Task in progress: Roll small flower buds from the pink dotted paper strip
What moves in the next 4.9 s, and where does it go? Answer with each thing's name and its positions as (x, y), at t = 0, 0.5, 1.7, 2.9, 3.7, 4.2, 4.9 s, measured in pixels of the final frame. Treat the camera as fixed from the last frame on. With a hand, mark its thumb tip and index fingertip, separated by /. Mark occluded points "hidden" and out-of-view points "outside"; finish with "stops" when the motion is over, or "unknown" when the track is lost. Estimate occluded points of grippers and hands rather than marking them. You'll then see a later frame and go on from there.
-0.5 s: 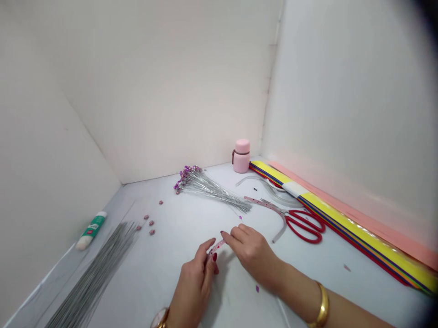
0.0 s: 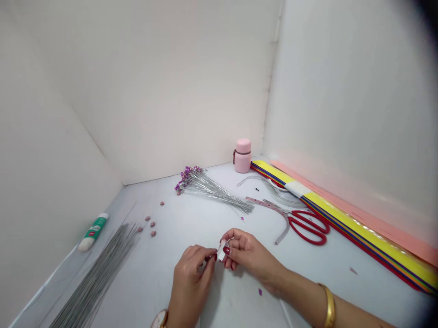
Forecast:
pink dotted paper strip: (221, 251) (221, 268) (213, 257) (222, 254) (227, 249) (230, 242) (227, 239)
left hand: (212, 257)/(218, 257) (220, 253)/(224, 261) (211, 244)/(213, 258) (218, 260)/(219, 272) (221, 268)/(227, 270) (220, 260)/(224, 277) (220, 260)/(225, 266)
right hand: (223, 245)/(223, 247) (224, 253)/(222, 249) (214, 267)/(222, 281) (217, 248)/(225, 257) (225, 235)/(227, 249) (223, 240)/(225, 251) (221, 248)/(226, 258)

